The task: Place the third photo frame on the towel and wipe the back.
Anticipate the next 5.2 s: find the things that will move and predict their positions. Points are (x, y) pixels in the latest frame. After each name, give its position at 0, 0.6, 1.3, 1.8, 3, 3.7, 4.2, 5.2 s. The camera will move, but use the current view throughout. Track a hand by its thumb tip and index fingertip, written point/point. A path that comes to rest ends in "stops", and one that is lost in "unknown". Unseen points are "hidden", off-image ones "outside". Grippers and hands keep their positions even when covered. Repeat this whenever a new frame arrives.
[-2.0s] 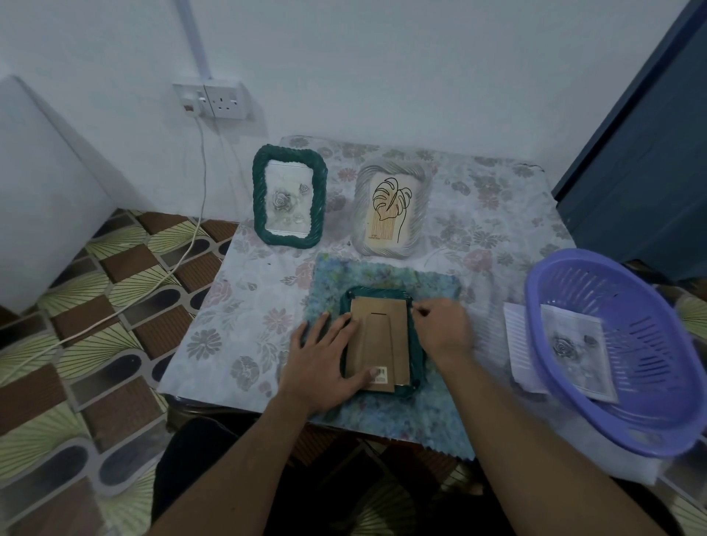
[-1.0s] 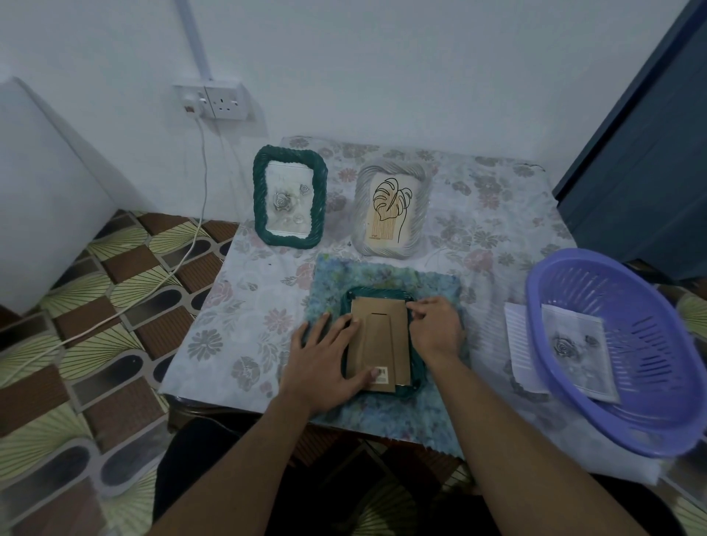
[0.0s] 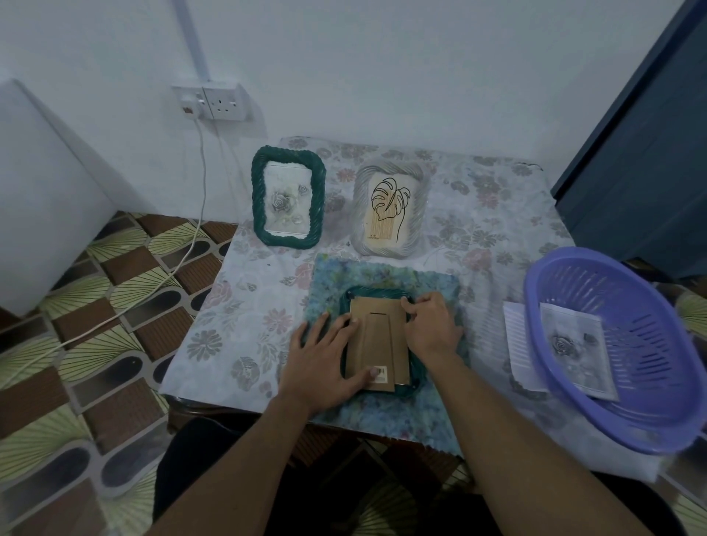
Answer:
left hand: (376, 364)/(355, 316) (375, 365)/(355, 316) (342, 351)/(349, 331) (355, 385)/(350, 370) (354, 370)/(349, 382) (371, 351)/(360, 314) stops
right hand: (410, 314)/(407, 306) (386, 335)/(384, 311) (388, 343)/(382, 312) (388, 342)/(382, 311) (386, 341)/(382, 311) (389, 343)/(382, 310) (389, 337)/(384, 311) (406, 377)/(414, 385)

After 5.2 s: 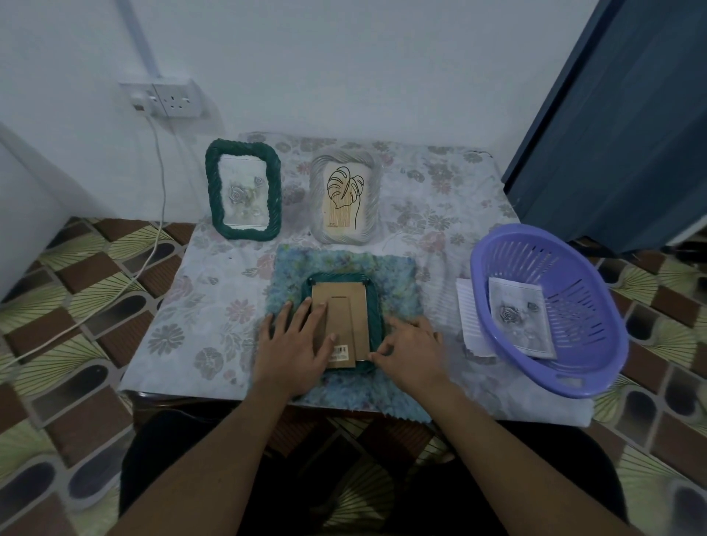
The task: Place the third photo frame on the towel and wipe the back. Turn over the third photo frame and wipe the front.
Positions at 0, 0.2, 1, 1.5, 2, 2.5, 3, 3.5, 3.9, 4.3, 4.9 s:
green photo frame with cat picture: (340, 323) (340, 323) (340, 323) (340, 323) (340, 323) (338, 319) (412, 307) (416, 303) (409, 294) (382, 277) (374, 267)
blue-green towel: (344, 328) (344, 328) (344, 328) (344, 328) (344, 328) (344, 328) (344, 328) (342, 331) (338, 312) (347, 296) (349, 298)
left hand: (332, 332)/(322, 300) (332, 332)/(321, 300) (331, 331)/(321, 299) (331, 332)/(321, 302) (317, 332)/(296, 315) (308, 316)/(302, 309) (409, 317)/(417, 315) (346, 336)/(327, 316) (324, 271)/(326, 282) (389, 276)/(384, 246) (378, 269)/(380, 251)
right hand: (365, 352)/(374, 360) (366, 359)/(374, 366) (367, 356)/(367, 365) (356, 324)/(349, 300) (345, 330)/(345, 309) (345, 329)/(343, 305) (423, 267)/(402, 279) (443, 281)/(425, 276) (446, 275)/(424, 268) (423, 256)/(402, 247) (418, 234)/(392, 230)

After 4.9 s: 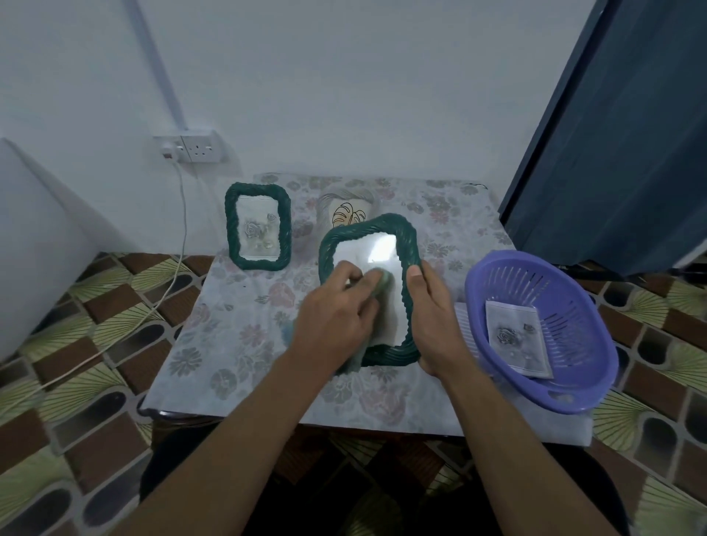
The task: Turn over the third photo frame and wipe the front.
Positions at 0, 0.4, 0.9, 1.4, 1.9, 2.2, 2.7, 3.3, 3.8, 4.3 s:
green photo frame with cat picture: (370, 291) (363, 285) (365, 290) (366, 283) (373, 275) (365, 278) (379, 262) (387, 266) (388, 272) (391, 266)
blue-green towel: (348, 318) (346, 309) (343, 310) (338, 315) (343, 320) (334, 278) (356, 299) (351, 311) (343, 297) (345, 313)
left hand: (373, 293)/(376, 277) (369, 278)/(374, 264) (365, 277)/(367, 266) (355, 281)/(360, 269) (359, 296)/(365, 278) (338, 239)/(342, 218) (376, 311)/(391, 285) (364, 296)/(371, 277) (356, 274)/(359, 268) (362, 290)/(367, 272)
right hand: (407, 261)/(384, 259) (402, 253)/(382, 263) (406, 262)/(382, 259) (407, 254)/(386, 269) (416, 249)/(392, 251) (402, 242)/(381, 257) (429, 241)/(403, 235) (434, 245)/(408, 250) (432, 248)/(411, 267) (437, 248)/(424, 267)

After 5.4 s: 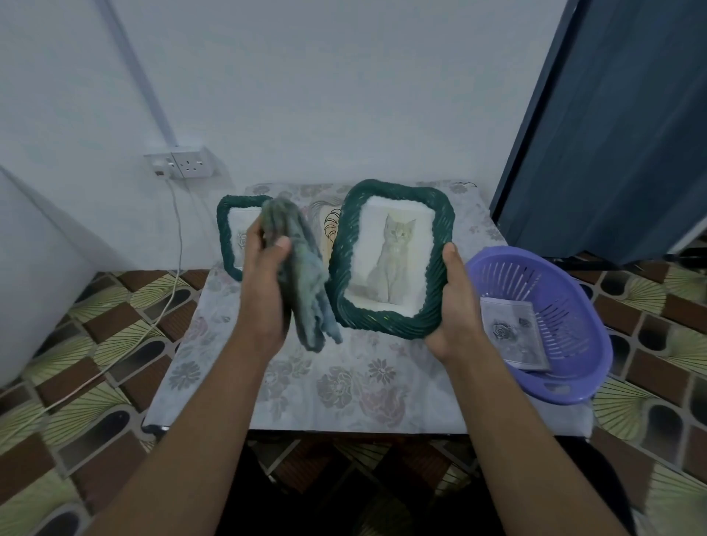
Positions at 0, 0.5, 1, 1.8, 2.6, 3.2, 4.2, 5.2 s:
green photo frame with cat picture: (391, 259) (381, 274) (387, 264) (382, 271) (374, 287) (384, 271) (386, 271) (373, 291)
blue-green towel: (302, 273) (332, 306) (334, 255) (336, 261) (307, 289) (350, 345) (351, 338) (299, 320)
left hand: (291, 243)/(286, 210) (391, 299)/(391, 264) (339, 252)/(316, 214) (355, 270)/(329, 227) (313, 269)/(291, 263) (377, 327)/(370, 318) (368, 322)/(363, 323) (278, 279)/(304, 273)
right hand: (441, 247)/(417, 238) (415, 247)/(382, 251) (427, 247)/(396, 243) (419, 253)/(388, 247) (413, 266)/(391, 260) (424, 253)/(406, 251) (426, 253)/(403, 251) (417, 268)/(394, 268)

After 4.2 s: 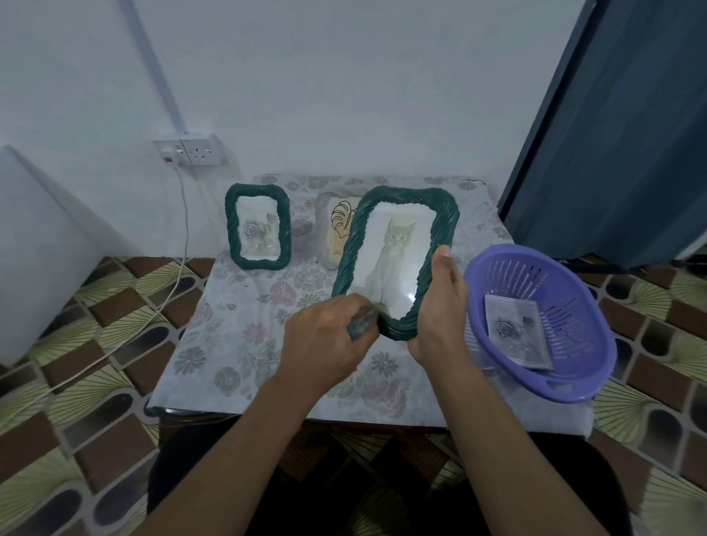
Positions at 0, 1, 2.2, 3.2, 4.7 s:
green photo frame with cat picture: (394, 262) (380, 282) (408, 269) (401, 263) (346, 292)
blue-green towel: (357, 327) (306, 308) (369, 336) (364, 333) (319, 307)
left hand: (374, 312)/(369, 313) (286, 266)/(312, 262) (370, 309)/(379, 307) (352, 282)/(364, 327) (323, 238)/(298, 258)
right hand: (435, 246)/(412, 243) (424, 261)/(401, 260) (452, 269)/(430, 257) (442, 264)/(425, 253) (381, 255)/(372, 283)

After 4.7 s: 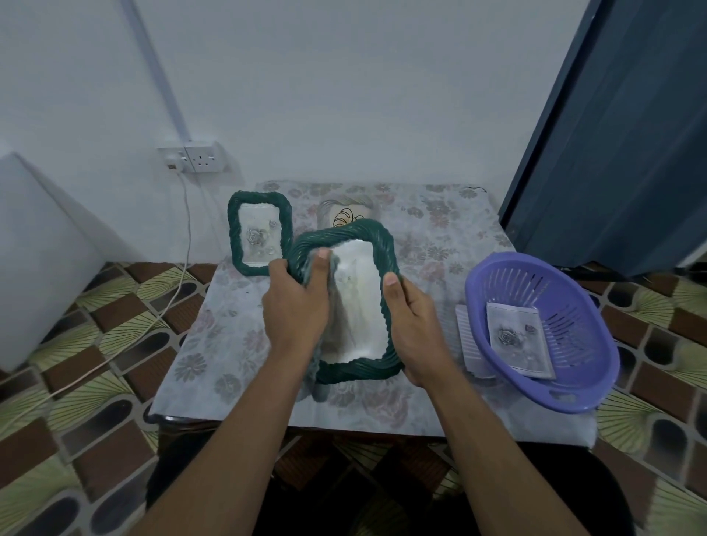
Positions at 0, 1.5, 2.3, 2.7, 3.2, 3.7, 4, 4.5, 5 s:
green photo frame with cat picture: (348, 301) (376, 293) (397, 279) (387, 287) (377, 296) (378, 300) (374, 298) (370, 301) (365, 300)
blue-green towel: (320, 315) (302, 277) (304, 294) (348, 305) (342, 322) (344, 296) (334, 287) (326, 280) (329, 280)
left hand: (325, 246)/(300, 266) (282, 242)/(317, 258) (265, 270)/(283, 266) (330, 277)/(334, 263) (335, 264)/(324, 314) (334, 285)/(347, 286) (329, 278)/(342, 281) (316, 261)/(317, 309) (317, 269)/(334, 297)
right hand: (383, 264)/(373, 292) (402, 285)/(397, 270) (421, 276)/(418, 264) (410, 280)/(410, 262) (399, 284)/(398, 261) (400, 289)/(404, 264) (398, 283)/(401, 258) (389, 285)/(395, 256) (385, 285)/(390, 256)

